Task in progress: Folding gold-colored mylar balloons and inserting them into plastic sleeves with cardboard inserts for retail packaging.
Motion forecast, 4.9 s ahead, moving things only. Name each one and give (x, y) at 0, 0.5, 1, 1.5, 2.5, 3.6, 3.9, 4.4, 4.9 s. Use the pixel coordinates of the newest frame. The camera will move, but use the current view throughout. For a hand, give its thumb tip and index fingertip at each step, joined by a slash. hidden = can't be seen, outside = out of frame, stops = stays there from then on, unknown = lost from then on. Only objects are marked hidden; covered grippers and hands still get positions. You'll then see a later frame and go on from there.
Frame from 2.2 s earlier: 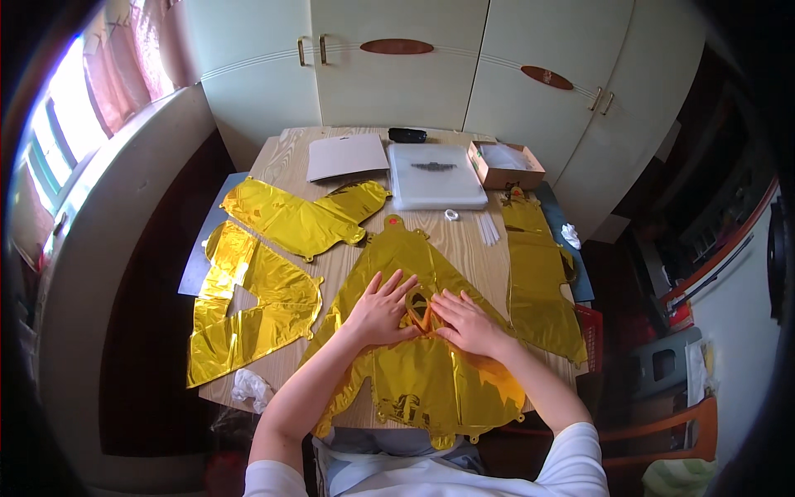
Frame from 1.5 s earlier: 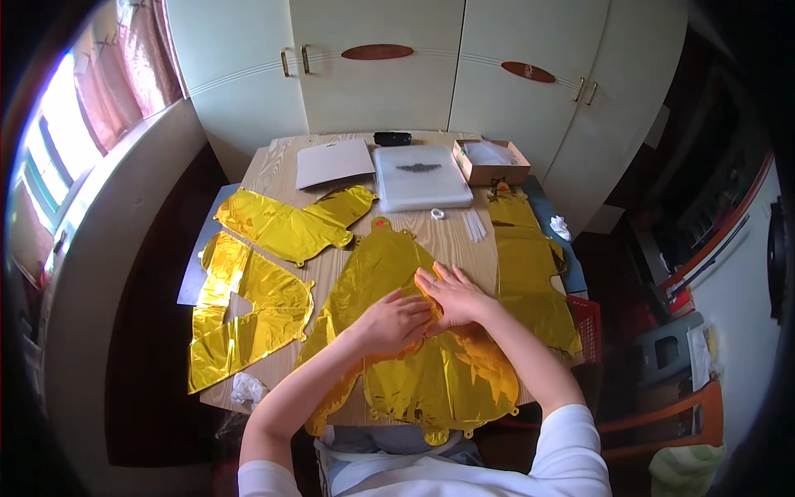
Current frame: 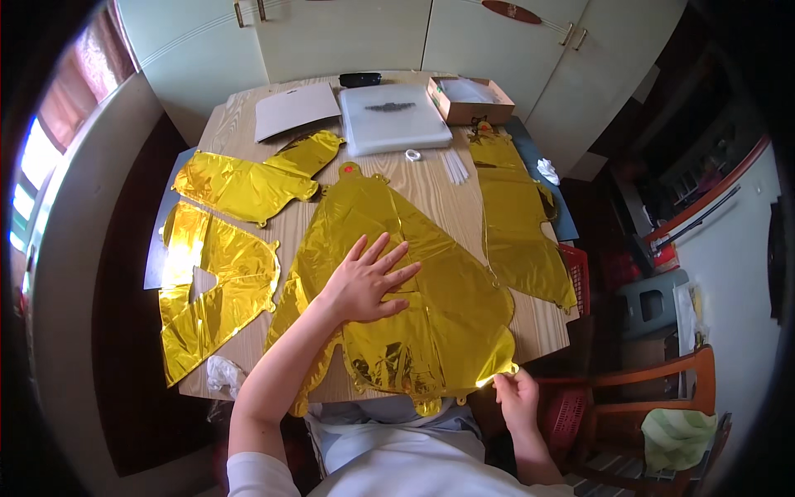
right hand: (495, 376)/(495, 377) (384, 399)/(386, 391) (439, 366)/(431, 343) (430, 381)/(423, 326) (438, 394)/(446, 391) (437, 384)/(436, 354) (432, 382)/(431, 353) (429, 386)/(420, 333) (436, 395)/(421, 344)

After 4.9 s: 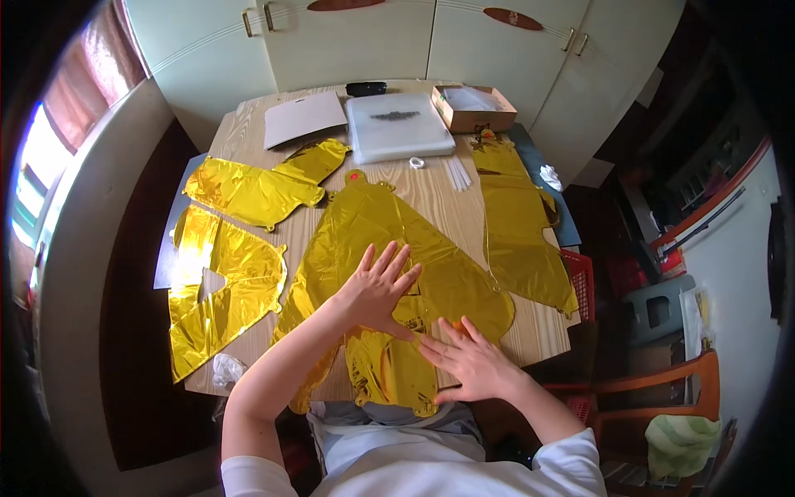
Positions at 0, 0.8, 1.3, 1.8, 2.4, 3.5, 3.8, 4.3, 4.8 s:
gold foil letter balloon: (384, 302) (383, 300) (382, 300) (380, 296) (379, 292) (377, 293) (370, 291) (363, 291) (363, 290)
right hand: (436, 397)/(421, 346) (437, 401)/(429, 383) (448, 329)/(440, 296) (451, 334)/(446, 300) (490, 313)/(512, 308) (471, 318)/(491, 295) (411, 348)/(407, 339) (421, 322)/(416, 302) (427, 328)/(420, 311)

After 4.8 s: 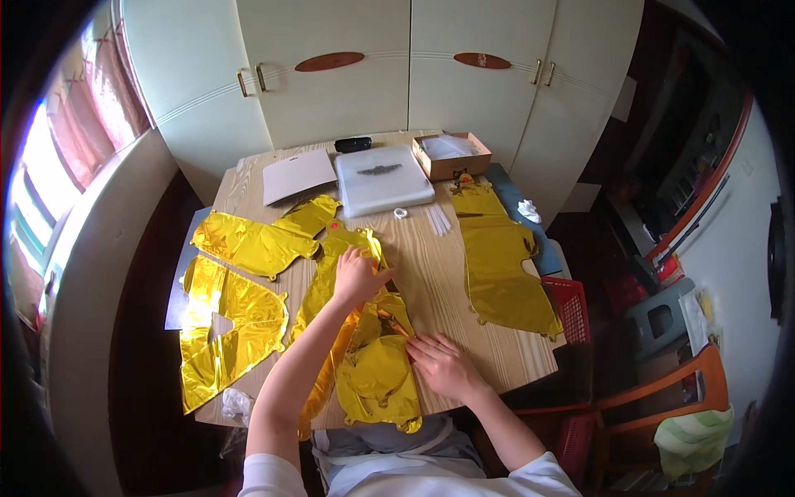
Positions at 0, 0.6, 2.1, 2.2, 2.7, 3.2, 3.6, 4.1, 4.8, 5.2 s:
left hand: (392, 272)/(375, 268) (385, 264)/(380, 263) (380, 263)/(375, 260) (380, 263)/(374, 259) (383, 262)/(375, 260) (383, 264)/(373, 261) (403, 326)/(404, 302) (406, 324)/(394, 283) (399, 308)/(384, 246) (398, 310)/(384, 246)
right hand: (418, 361)/(411, 347) (426, 360)/(413, 342) (426, 360)/(411, 346) (425, 361)/(412, 347) (424, 361)/(411, 344) (423, 362)/(410, 342) (425, 363)/(412, 342) (425, 362)/(413, 342) (434, 344)/(414, 332) (426, 329)/(408, 326)

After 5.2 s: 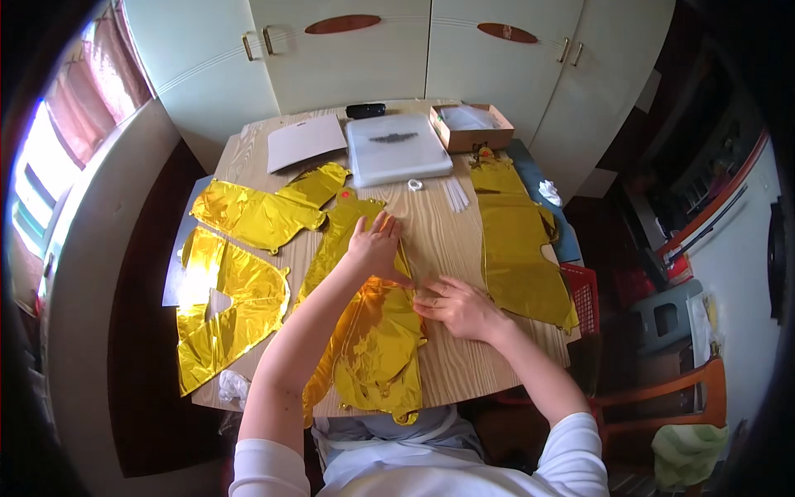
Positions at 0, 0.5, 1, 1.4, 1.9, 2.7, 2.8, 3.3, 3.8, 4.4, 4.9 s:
left hand: (407, 290)/(395, 220) (407, 292)/(395, 223) (402, 247)/(380, 193) (393, 219)/(370, 168) (323, 333)/(315, 302) (362, 357)/(348, 319) (352, 352)/(337, 315) (335, 341)/(342, 319) (343, 328)/(342, 300) (349, 326)/(346, 292) (350, 326)/(345, 292)
right hand: (437, 313)/(418, 309) (447, 345)/(431, 340) (450, 344)/(429, 340) (448, 343)/(428, 339) (432, 298)/(418, 277) (413, 305)/(414, 273) (411, 307)/(412, 274) (414, 315)/(412, 281) (440, 416)/(426, 401) (446, 406)/(439, 401) (432, 335)/(424, 309)

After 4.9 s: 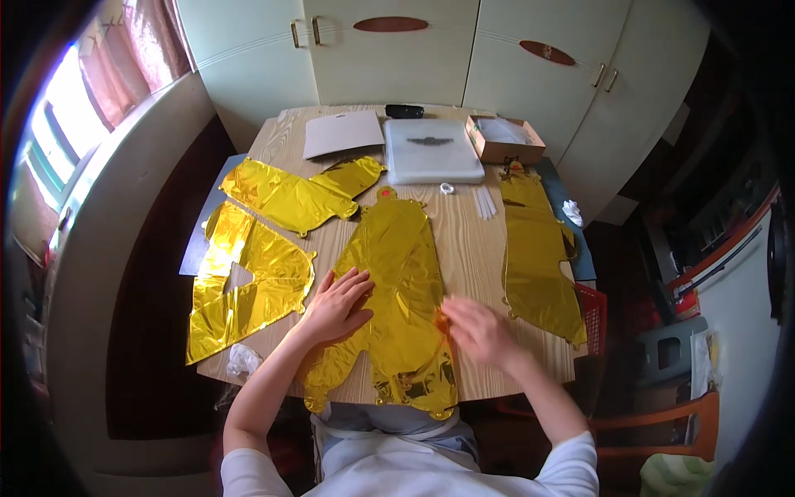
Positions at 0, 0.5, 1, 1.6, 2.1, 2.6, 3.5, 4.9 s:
gold foil letter balloon: (391, 306) (393, 305) (388, 306) (387, 306) (406, 303) (406, 304) (406, 303) (424, 305)
left hand: (370, 315)/(369, 281) (372, 314)/(371, 281) (321, 336)/(301, 310) (315, 371)/(304, 369) (430, 352)/(417, 342) (411, 321)/(400, 294) (388, 291)/(375, 245) (399, 355)/(401, 289)
right hand: (450, 333)/(445, 307) (425, 274)/(430, 244) (423, 278)/(430, 244) unknown

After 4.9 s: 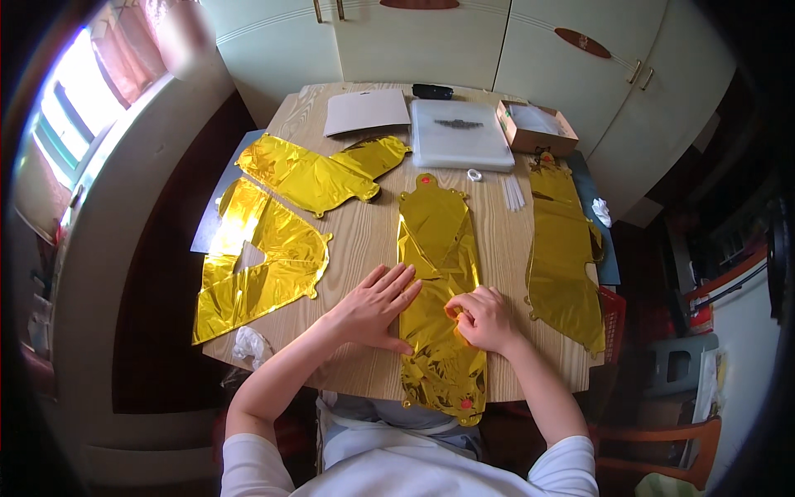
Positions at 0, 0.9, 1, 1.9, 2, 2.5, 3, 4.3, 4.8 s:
left hand: (410, 348)/(418, 279) (416, 278)/(402, 214) (416, 278)/(401, 215) (417, 263)/(400, 212) (421, 265)/(407, 217) (427, 281)/(409, 224) (425, 273)/(402, 217) (419, 254)/(392, 203) unknown
right hand: (464, 314)/(455, 307) (463, 315)/(454, 308) (462, 314)/(454, 305) (422, 366)/(398, 354) (422, 366)/(398, 353) (420, 366)/(396, 349) (421, 366)/(398, 346) (467, 422)/(462, 407) (477, 411)/(471, 409)

